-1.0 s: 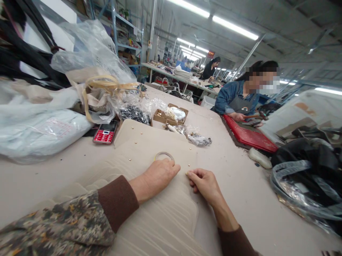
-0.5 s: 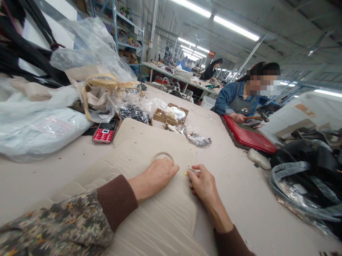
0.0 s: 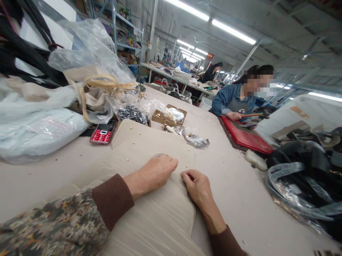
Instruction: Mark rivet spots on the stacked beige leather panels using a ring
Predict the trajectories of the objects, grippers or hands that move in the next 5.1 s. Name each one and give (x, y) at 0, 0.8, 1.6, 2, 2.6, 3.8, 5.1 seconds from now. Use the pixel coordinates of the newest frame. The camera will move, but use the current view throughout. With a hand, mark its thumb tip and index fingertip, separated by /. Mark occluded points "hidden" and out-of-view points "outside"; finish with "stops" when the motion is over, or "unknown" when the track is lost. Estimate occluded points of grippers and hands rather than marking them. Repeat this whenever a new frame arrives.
ring-shaped tape roll: (160, 159) (170, 160) (170, 158) (166, 158) (164, 159) (170, 161) (164, 158)
left hand: (170, 169)/(171, 172) (179, 174)/(183, 169) (178, 167)/(176, 171) (172, 169)/(173, 173) (171, 170)/(172, 173) (178, 174)/(186, 163) (171, 170)/(172, 173)
right hand: (184, 174)/(182, 180) (186, 174)/(179, 175) (192, 165)/(192, 169) (190, 173)/(191, 178) (186, 177)/(184, 180) (188, 174)/(185, 169) (189, 172)/(189, 177)

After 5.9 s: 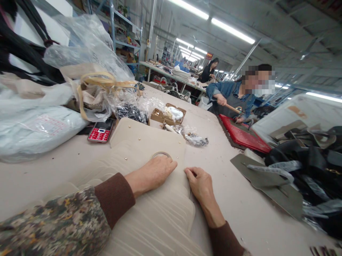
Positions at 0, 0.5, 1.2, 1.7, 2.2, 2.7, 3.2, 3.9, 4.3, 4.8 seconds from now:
ring-shaped tape roll: (161, 158) (160, 153) (159, 154) (165, 154) (164, 153) (166, 154) (156, 149) (159, 157) (157, 156) (157, 155)
left hand: (167, 169)/(170, 172) (167, 164)/(168, 167) (165, 164)/(165, 169) (172, 165)/(176, 162) (172, 167)/(179, 158) (175, 163)/(174, 166) (162, 159)/(163, 162) (167, 170)/(167, 172) (165, 166)/(166, 169) (163, 166)/(166, 170)
right hand: (187, 170)/(184, 172) (189, 171)/(186, 168) (181, 183)/(179, 184) (181, 176)/(178, 171) (179, 166)/(174, 167) (178, 161)/(178, 165) (186, 162)/(186, 166) (179, 172)/(179, 176) (177, 173)/(176, 179) (177, 174)/(176, 179)

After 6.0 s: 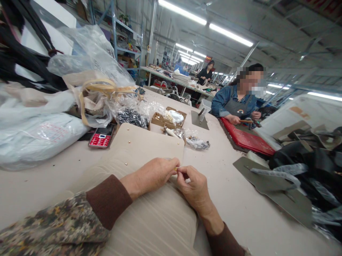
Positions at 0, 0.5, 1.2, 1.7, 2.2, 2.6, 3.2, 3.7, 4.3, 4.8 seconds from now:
ring-shaped tape roll: (163, 161) (161, 159) (157, 158) (156, 159) (161, 160) (165, 160) (163, 158) stops
left hand: (175, 172)/(177, 170) (170, 169)/(170, 171) (165, 170)/(165, 173) (162, 170)/(164, 173) (171, 167)/(174, 167) (174, 172)/(179, 163) (173, 166)/(172, 170) (166, 167)/(169, 169) stops
right hand: (182, 174)/(176, 174) (181, 170)/(182, 175) (180, 171)/(178, 174) (180, 174)/(178, 177) (178, 177)/(179, 187) (179, 171)/(173, 170) (182, 164)/(183, 169) (183, 167)/(183, 171) (179, 173)/(177, 177) (178, 175)/(176, 178)

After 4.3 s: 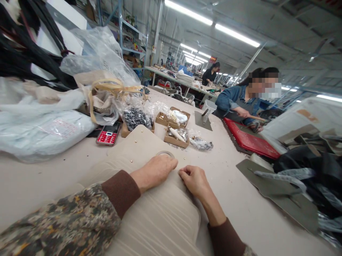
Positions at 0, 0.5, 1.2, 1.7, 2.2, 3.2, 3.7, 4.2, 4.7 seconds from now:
stack of beige leather panels: (153, 203) (153, 203) (153, 203) (153, 203) (153, 203) (153, 203) (153, 203) (153, 203) outside
ring-shaped tape roll: (165, 156) (164, 157) (169, 157) (173, 158) (172, 158) (161, 158) (160, 158) (164, 158) hidden
left hand: (170, 167)/(172, 170) (170, 167)/(171, 170) (178, 166)/(182, 164) (179, 169)/(185, 160) (178, 167)/(178, 170) (168, 168)/(171, 171) (168, 168)/(172, 170) (172, 169)/(174, 171) (129, 137)/(138, 127)
right hand: (182, 172)/(180, 176) (181, 175)/(179, 177) (184, 169)/(183, 173) (185, 169)/(180, 170) (188, 162)/(188, 168) (187, 162)/(188, 162) (186, 163)/(184, 167) (185, 160)/(185, 163) (184, 163)/(187, 164)

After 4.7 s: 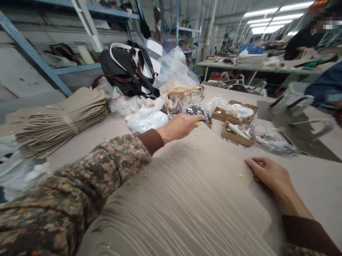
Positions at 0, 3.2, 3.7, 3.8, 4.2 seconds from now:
stack of beige leather panels: (184, 196) hidden outside outside outside

